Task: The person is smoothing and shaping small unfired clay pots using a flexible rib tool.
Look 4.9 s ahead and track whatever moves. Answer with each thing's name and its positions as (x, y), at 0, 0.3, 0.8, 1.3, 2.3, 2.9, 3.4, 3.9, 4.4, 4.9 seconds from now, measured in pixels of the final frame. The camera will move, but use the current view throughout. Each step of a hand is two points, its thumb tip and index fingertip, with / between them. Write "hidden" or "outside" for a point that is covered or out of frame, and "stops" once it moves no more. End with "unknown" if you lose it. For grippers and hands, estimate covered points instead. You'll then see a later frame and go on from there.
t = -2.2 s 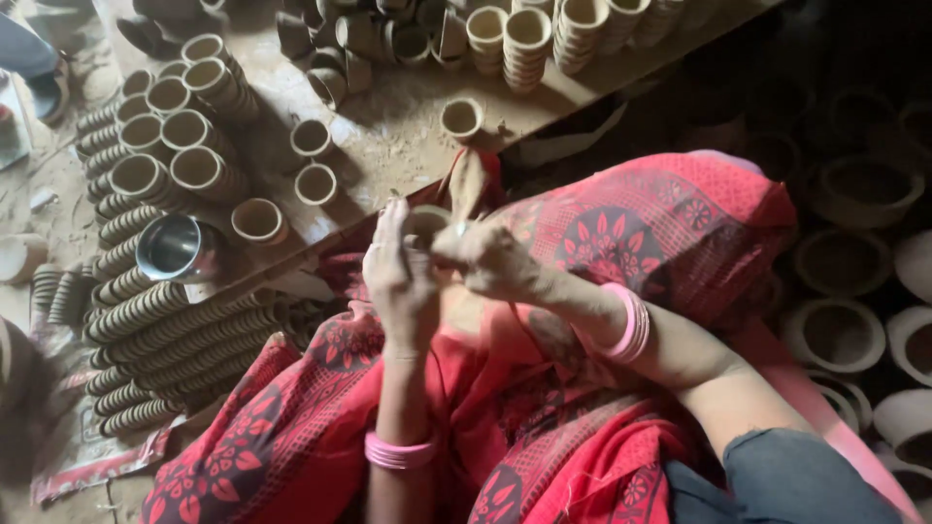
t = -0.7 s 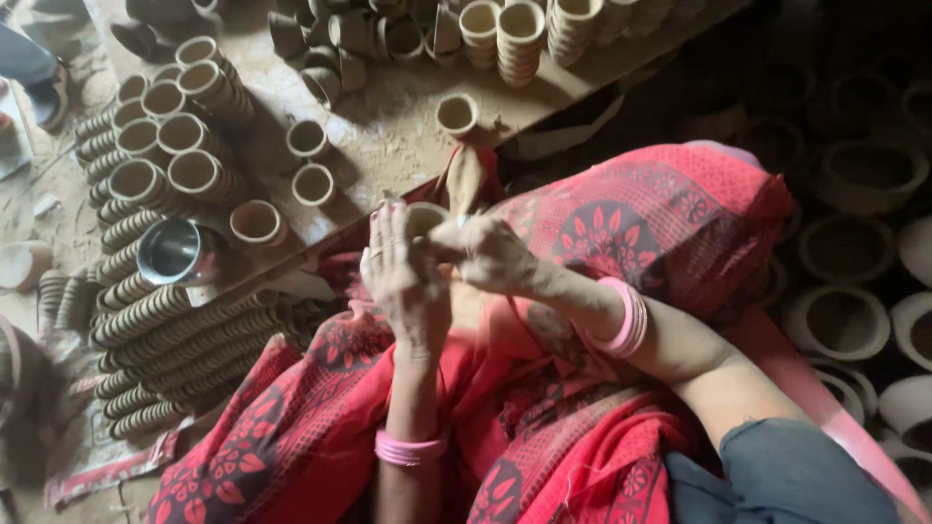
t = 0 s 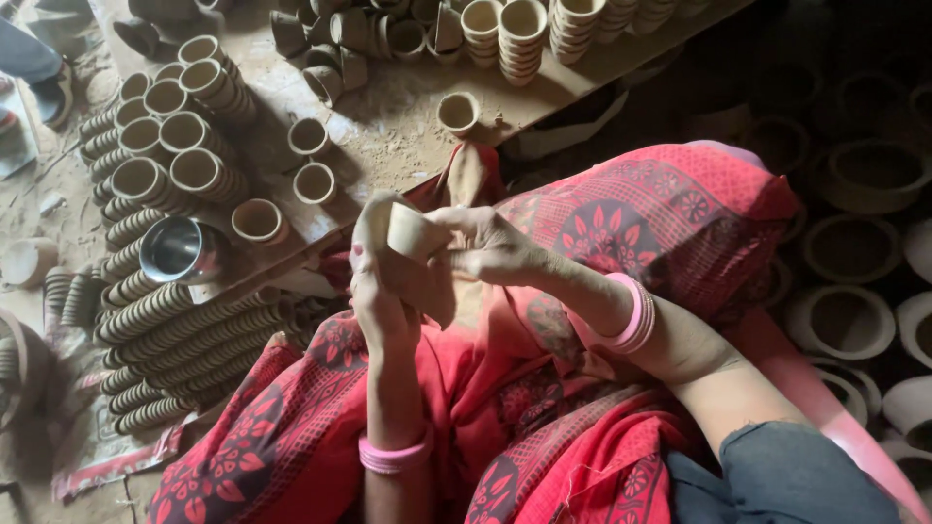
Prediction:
small ribbed clay cup: (415, 233) (421, 228) (420, 218) (417, 234) (415, 231) (412, 254) (413, 237) (411, 241) (409, 251) (407, 268)
flat clay-coloured flexible rib tool: (396, 262) (380, 257) (391, 244) (381, 245) (383, 249) (368, 250) (376, 248) (382, 250) (372, 252) (369, 251)
left hand: (359, 251)/(382, 221) (331, 259)/(357, 222) (428, 244)/(370, 204) (409, 243)/(369, 204) (403, 263)/(372, 222) (374, 259)/(361, 226) (429, 260)/(393, 243) (445, 270)/(402, 238) (421, 265)/(376, 233) (348, 245)/(358, 219)
right hand: (440, 261)/(414, 235) (442, 252)/(423, 234) (441, 242)/(425, 229) (446, 261)/(422, 248) (438, 258)/(417, 248) (429, 275)/(412, 263) (445, 259)/(417, 247) (429, 263)/(415, 253) (430, 266)/(415, 255) (437, 274)/(417, 259)

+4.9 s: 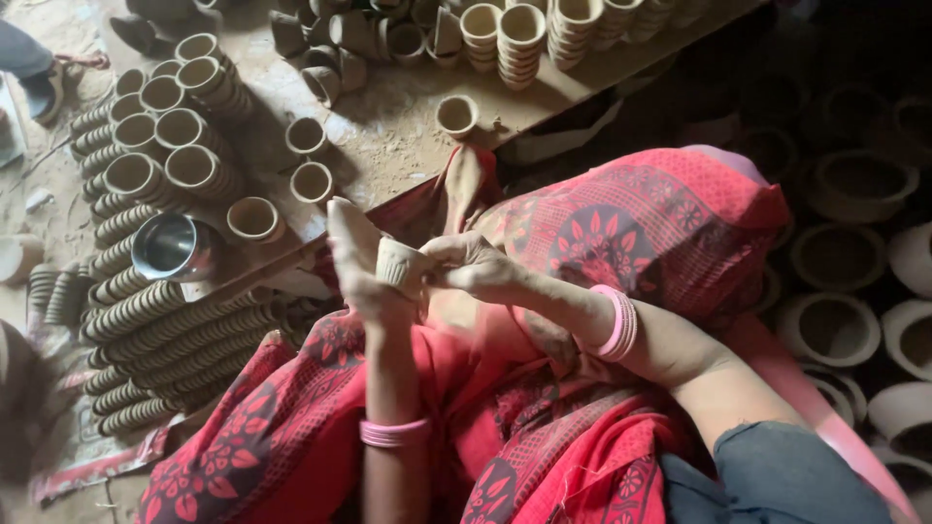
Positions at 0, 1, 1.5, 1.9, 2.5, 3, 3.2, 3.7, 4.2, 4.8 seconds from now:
small ribbed clay cup: (400, 265) (418, 216) (401, 244) (405, 265) (411, 250) (412, 262) (417, 261) (440, 263) (442, 263) (446, 274)
flat clay-coloured flexible rib tool: (363, 247) (381, 257) (369, 234) (378, 240) (391, 236) (405, 242) (411, 240) (416, 239) (421, 242) (425, 242)
left hand: (341, 241)/(352, 215) (343, 246)/(354, 206) (375, 240)/(359, 201) (357, 231)/(366, 197) (361, 238)/(384, 211) (371, 240)/(400, 210) (374, 235)/(420, 221) (403, 241)/(411, 210) (421, 245)/(426, 224) (405, 242)/(421, 222)
right hand: (431, 271)/(411, 256) (441, 229)/(425, 214) (433, 253)/(421, 239) (425, 285)/(414, 278) (427, 284)/(412, 267) (442, 284)/(426, 275) (441, 297)/(419, 283) (448, 276)/(430, 259) (447, 282)/(447, 266) (456, 297)/(440, 282)

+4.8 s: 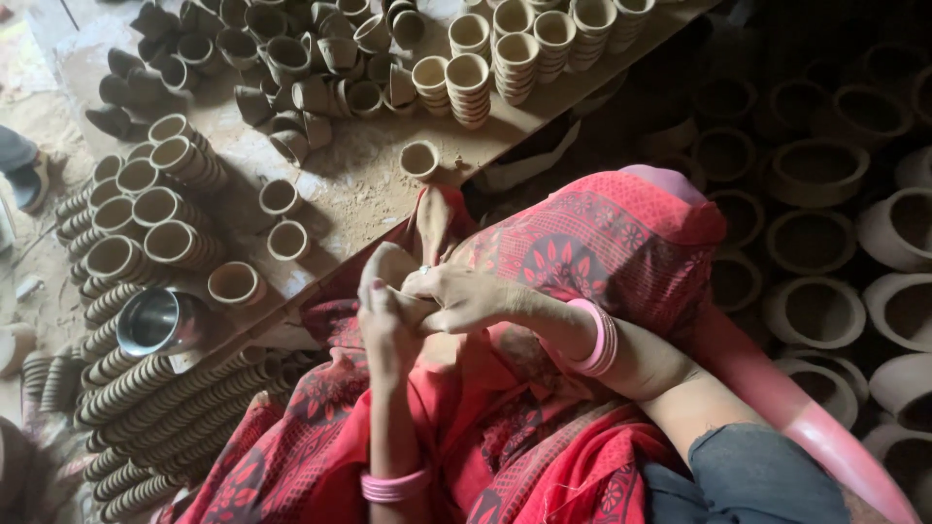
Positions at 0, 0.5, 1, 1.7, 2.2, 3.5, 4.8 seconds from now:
small ribbed clay cup: (415, 304) (396, 309) (418, 293) (421, 293) (421, 293) (398, 278) (377, 298)
flat clay-coloured flexible rib tool: (393, 277) (410, 292) (390, 276) (391, 277) (394, 276) (352, 284) (375, 289)
left hand: (372, 280)/(388, 258) (355, 281)/(402, 265) (394, 285)/(388, 250) (374, 286)/(383, 259) (394, 286)/(377, 250) (308, 300)/(338, 261) (327, 296)/(359, 261)
right hand: (428, 326)/(411, 313) (428, 326)/(402, 324) (431, 306)/(424, 297) (432, 308)/(423, 297) (429, 320)/(430, 306) (431, 291)/(414, 276) (412, 314)/(391, 306)

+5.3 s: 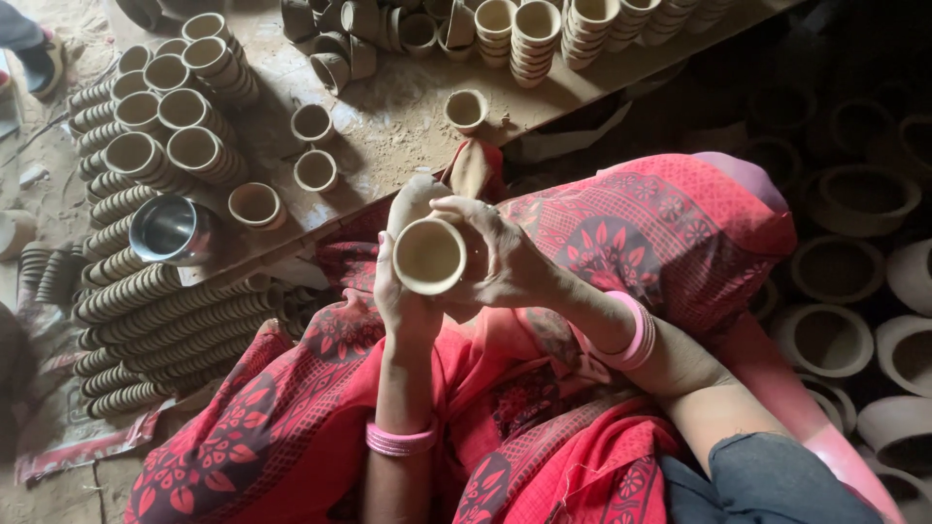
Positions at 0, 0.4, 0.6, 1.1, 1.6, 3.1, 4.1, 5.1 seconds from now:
small ribbed clay cup: (430, 256) (456, 234) (488, 224) (496, 220) (477, 221) (485, 222) (462, 238) (472, 246)
flat clay-coloured flexible rib tool: (422, 226) (408, 247) (417, 250) (394, 235) (436, 251) (471, 269) (458, 286) (458, 282)
left hand: (379, 236)/(426, 216) (361, 243)/(394, 212) (362, 243)/(396, 212) (404, 253)/(385, 211) (486, 268)/(485, 234) (499, 271)/(500, 258) (470, 275)/(473, 256) (483, 274)/(487, 262)
right hand: (441, 294)/(440, 205) (466, 276)/(458, 193) (528, 201)/(459, 197) (510, 177)/(475, 212) (490, 195)/(467, 207) (477, 210)/(467, 209) (450, 228)/(440, 200) (460, 227)/(447, 223)

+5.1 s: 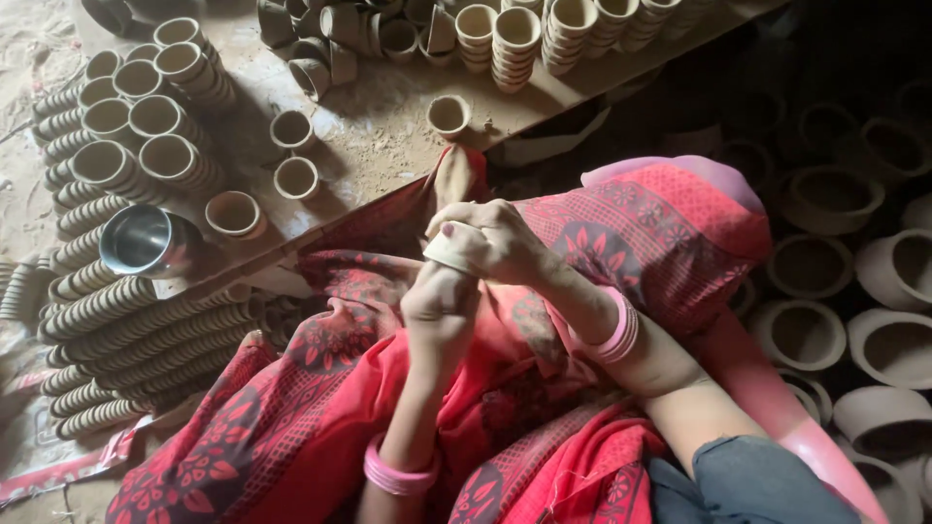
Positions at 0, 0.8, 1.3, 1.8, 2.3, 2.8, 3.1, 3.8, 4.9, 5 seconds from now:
small ribbed clay cup: (457, 247) (473, 213) (469, 221) (470, 227) (454, 250) (439, 241) (473, 222) (462, 228) hidden hidden
flat clay-coloured flexible rib tool: (444, 284) (365, 279) (370, 280) (419, 241) (440, 289) (435, 277) (379, 279) (346, 260) (415, 274) (399, 265)
left hand: (469, 275)/(473, 263) (388, 261)/(378, 237) (358, 271)/(343, 246) (444, 263)/(448, 237) (467, 275)/(474, 261) (452, 272)/(446, 255) (396, 288)/(398, 245) (359, 284)/(341, 243) (466, 296)/(435, 261) (423, 287)/(392, 243)
right hand: (444, 229)/(432, 224) (484, 168)/(455, 210) (490, 176)/(458, 207) (477, 191)/(446, 215) (449, 232)/(450, 227) (465, 200)/(445, 222) (483, 194)/(461, 205) (474, 204)/(456, 233) (417, 321)/(413, 308) (411, 307)/(405, 295)

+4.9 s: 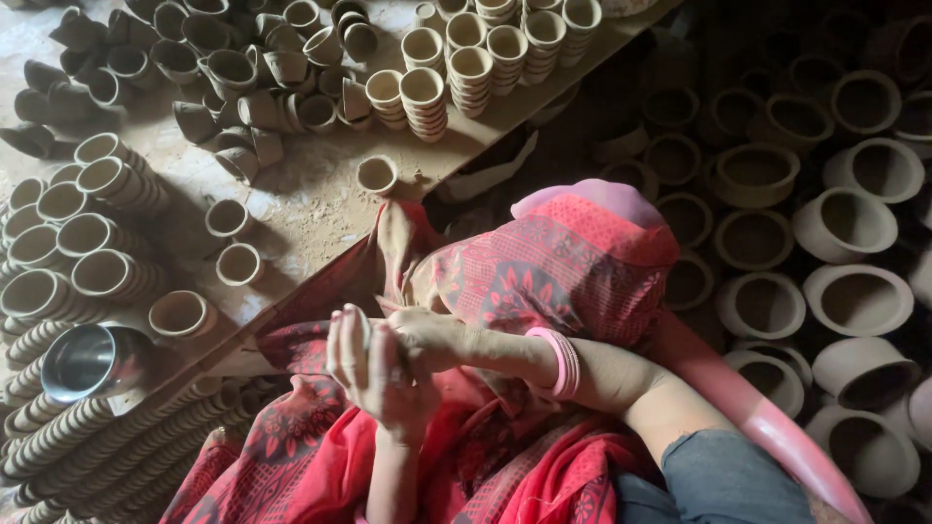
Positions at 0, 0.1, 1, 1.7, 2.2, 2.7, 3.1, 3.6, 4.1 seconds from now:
small ribbed clay cup: hidden hidden hidden hidden (392, 370) (399, 357) (413, 298) (403, 312) hidden
flat clay-coloured flexible rib tool: (360, 338) (346, 331) (325, 330) (350, 330) (354, 327) (364, 320) (363, 332) (332, 326) (375, 283)
left hand: (416, 347)/(376, 321) (374, 347)/(335, 311) (339, 339)/(327, 301) (345, 349)/(332, 307) (345, 328)/(342, 295) (338, 313)/(333, 285) (324, 318)/(318, 290) (328, 326)/(306, 293) (398, 292)/(362, 271)
right hand: (386, 375)/(380, 363) (377, 363)/(371, 352) (375, 376)/(381, 355) (389, 369)/(389, 349) (380, 365)/(387, 349) (390, 352)/(382, 353) (421, 266)/(391, 297) (476, 333)/(454, 307) (424, 299)/(419, 276)

